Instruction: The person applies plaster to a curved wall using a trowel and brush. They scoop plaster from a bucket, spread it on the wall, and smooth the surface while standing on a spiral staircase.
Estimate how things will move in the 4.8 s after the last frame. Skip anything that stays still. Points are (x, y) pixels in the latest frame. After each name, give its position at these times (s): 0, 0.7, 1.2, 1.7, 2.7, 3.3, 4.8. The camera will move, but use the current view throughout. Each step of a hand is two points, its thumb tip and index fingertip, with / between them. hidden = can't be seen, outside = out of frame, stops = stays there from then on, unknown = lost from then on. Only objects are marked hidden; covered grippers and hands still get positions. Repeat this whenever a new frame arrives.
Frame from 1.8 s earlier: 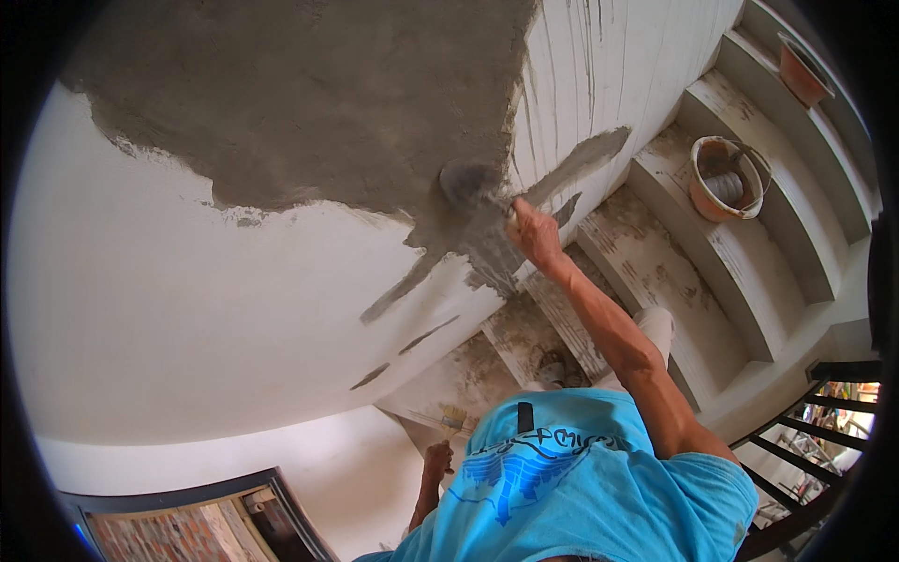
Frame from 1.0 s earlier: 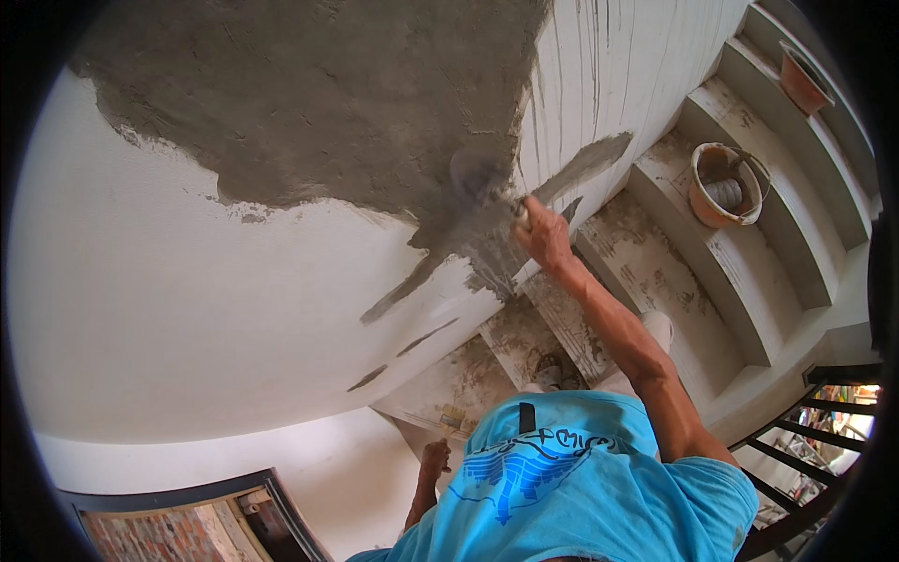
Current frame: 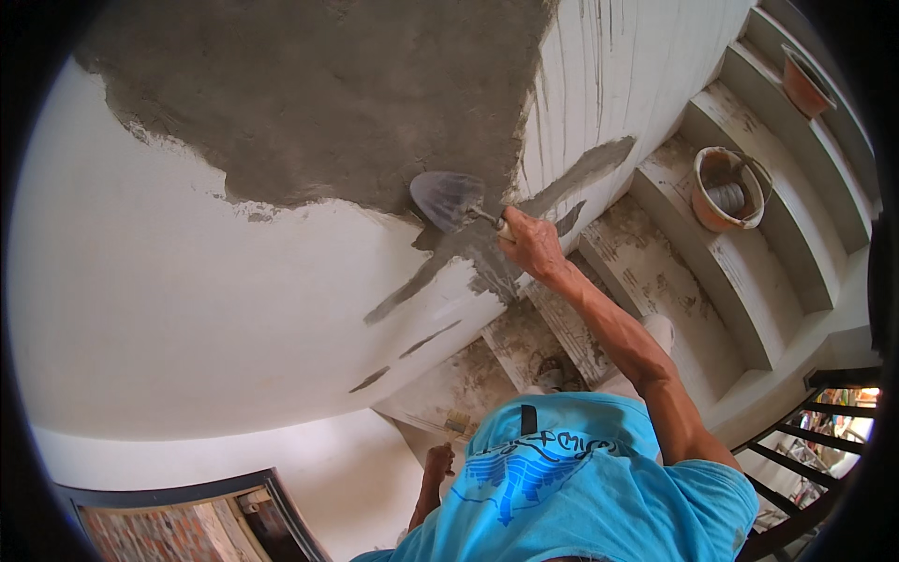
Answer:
metal trowel with wooden handle: (459, 205) (484, 139) (469, 170) (453, 203) (433, 220) (443, 178) (396, 76)
right hand: (505, 228)/(511, 215) (511, 196)/(521, 181) (505, 217)/(514, 205) (491, 237)/(503, 225) (482, 246)/(491, 237) (492, 208)/(502, 198) (479, 114)/(491, 104)

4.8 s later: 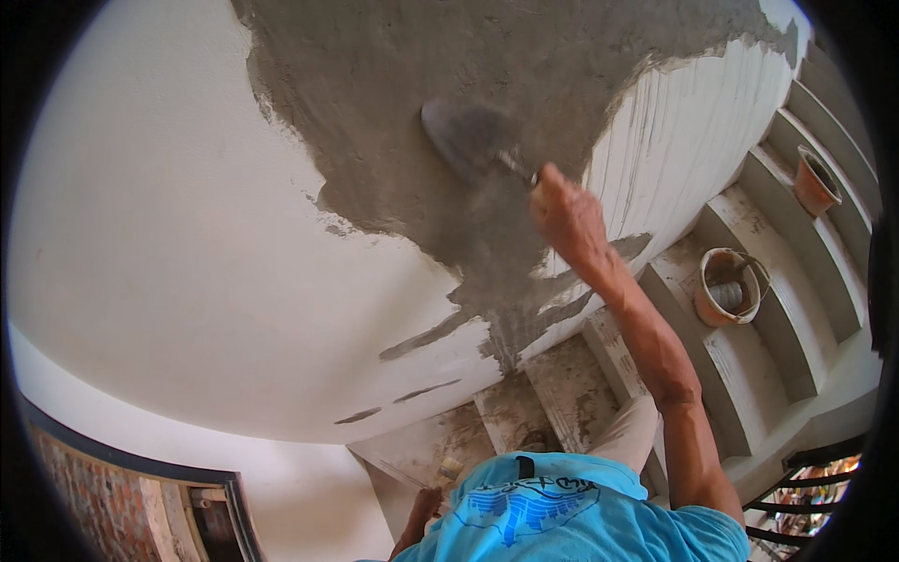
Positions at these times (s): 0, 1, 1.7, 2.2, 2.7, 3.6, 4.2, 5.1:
metal trowel with wooden handle: (482, 145) (512, 195) (513, 240) (497, 243) (483, 250) (471, 271) (473, 283) (475, 279)
right hand: (540, 195)/(552, 189) (560, 236)/(567, 227) (558, 262)/(561, 252) (550, 270)/(552, 262) (538, 274)/(542, 267) (532, 286)/(534, 278) (533, 297)/(534, 288) (533, 293)/(533, 284)

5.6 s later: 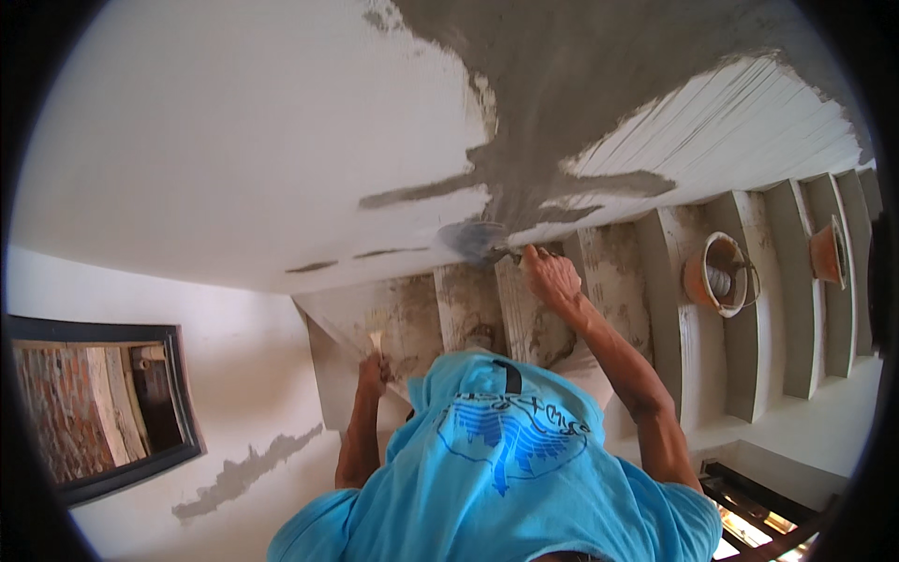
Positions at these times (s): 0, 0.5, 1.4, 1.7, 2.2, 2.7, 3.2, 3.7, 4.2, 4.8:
metal trowel with wooden handle: (483, 246) (491, 265) (479, 277) (479, 287) (484, 282) (482, 295) (527, 298) (569, 308) (599, 308) (616, 313)
paintbrush with wooden handle: (377, 339) (386, 269) (434, 286) (439, 291) (421, 293) (446, 291) (347, 338) (469, 300) (684, 248) (711, 252)
left hand: (378, 353)/(384, 361) (391, 305)/(405, 319) (421, 326)/(425, 345) (420, 324)/(409, 335) (402, 325)/(392, 335) (421, 317)/(411, 320) (344, 346)/(341, 353) (451, 310)/(441, 316) (668, 243)/(661, 241) (704, 251)/(702, 250)
right hand: (531, 272)/(532, 255) (515, 288)/(502, 306) (501, 304)/(491, 320) (500, 313)/(491, 327) (508, 303)/(497, 322) (509, 315)/(500, 331) (539, 319)/(526, 327) (565, 337)/(552, 337) (574, 340)/(578, 333) (597, 343)/(599, 333)

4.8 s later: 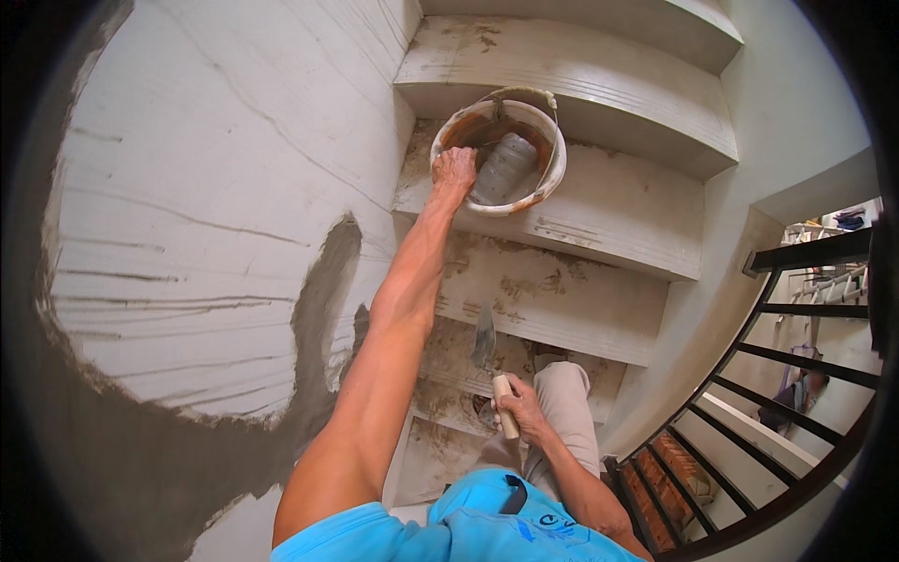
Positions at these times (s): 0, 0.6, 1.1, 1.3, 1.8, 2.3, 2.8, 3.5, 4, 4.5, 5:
metal trowel with wooden handle: (486, 350) (488, 344) (500, 358) (501, 364) (473, 401) (505, 403) (469, 411) (449, 438) (445, 438) (439, 436) (435, 438)
paintbrush with wooden handle: (457, 180) (488, 120) (430, 273) (420, 378) (402, 478) (382, 492) (373, 449) (386, 436) (379, 453) (386, 458) (326, 451)
left hand: (471, 159)/(470, 158) (472, 147)/(469, 149) (424, 321)/(436, 313) (415, 404)/(422, 405) (401, 498)/(403, 498) (385, 510)/(390, 508) (371, 464)/(373, 467) (379, 456)/(383, 455) (379, 463)/(376, 463) (380, 476)/(380, 475) (325, 464)/(324, 467)
right hand: (498, 403)/(496, 382) (498, 398)/(495, 375) (499, 410)/(496, 383) (500, 411)/(497, 385) (484, 445)/(483, 422) (514, 442)/(510, 419) (480, 446)/(476, 424) (452, 472)/(455, 452) (454, 471)/(454, 452) (451, 468)/(450, 448) (447, 463)/(445, 446)

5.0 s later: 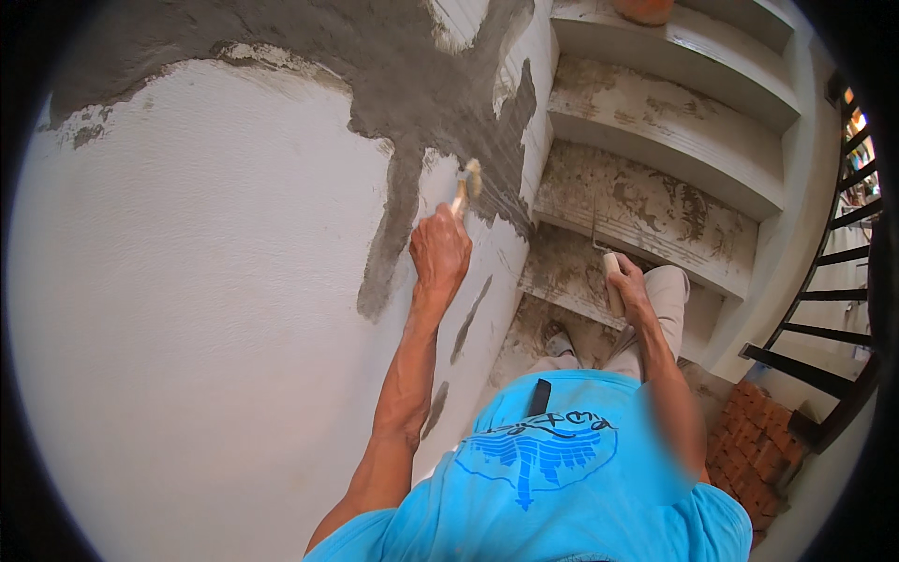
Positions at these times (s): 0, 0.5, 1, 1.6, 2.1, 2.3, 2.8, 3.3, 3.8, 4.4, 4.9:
metal trowel with wooden handle: (597, 239) (595, 241) (534, 226) (453, 227) (436, 226) (458, 168) (487, 201) (471, 221) (450, 209) (449, 233) (445, 268)
paintbrush with wooden handle: (466, 185) (454, 168) (430, 226) (454, 450) (456, 442) (454, 437) (454, 439) (457, 441) stops
left hand: (456, 214)/(450, 226) (439, 204)/(434, 211) (412, 286)/(405, 263) (448, 458)/(441, 464) (448, 450)/(445, 456) (447, 449)/(444, 456) (448, 453)/(445, 457) (450, 455)/(448, 460) (457, 459)/(451, 460) (459, 455)/(460, 462) (460, 456)/(463, 459)
right hand: (611, 279)/(605, 259) (607, 277)/(603, 262) (562, 274)/(563, 252) (489, 273)/(496, 255) (482, 266)/(486, 249) (484, 228)/(492, 211) (497, 251)/(506, 242) (485, 274)/(494, 261) (475, 269)/(481, 250) (478, 280)/(483, 264) (481, 301)/(482, 284)

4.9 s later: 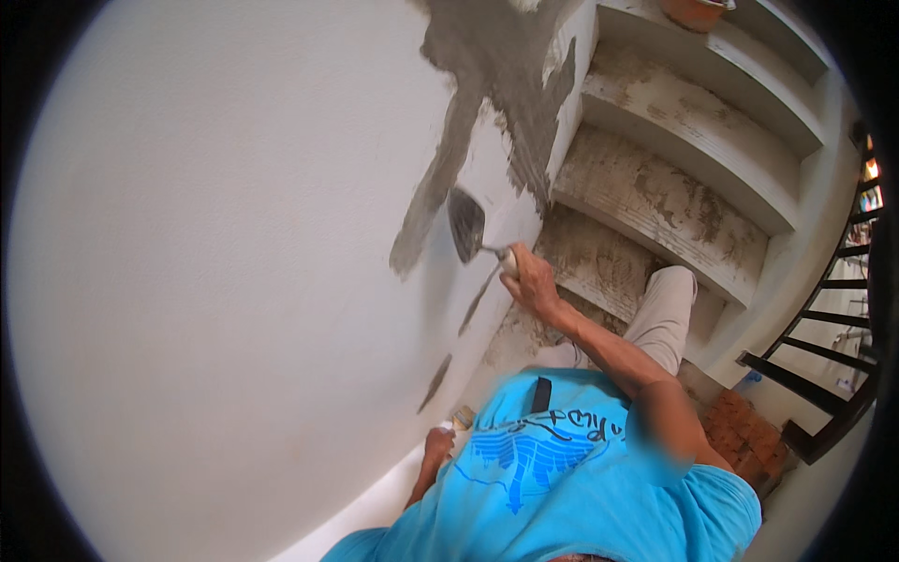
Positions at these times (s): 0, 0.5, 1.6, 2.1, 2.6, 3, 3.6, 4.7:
metal trowel with wooden handle: (469, 233) (547, 227) (600, 170) (610, 170) (617, 174) (616, 175) (610, 179) (604, 181)
paintbrush with wooden handle: (458, 420) (514, 307) outside outside outside outside outside hidden
left hand: (454, 435)/(457, 438) (499, 331)/(497, 319) outside outside outside outside outside unknown
right hand: (504, 272)/(507, 255) (563, 281)/(571, 267) (606, 218)/(613, 215) (616, 220)/(623, 214) (621, 225)/(629, 220) (621, 227)/(628, 222) (616, 228)/(624, 223) (612, 231)/(618, 224)

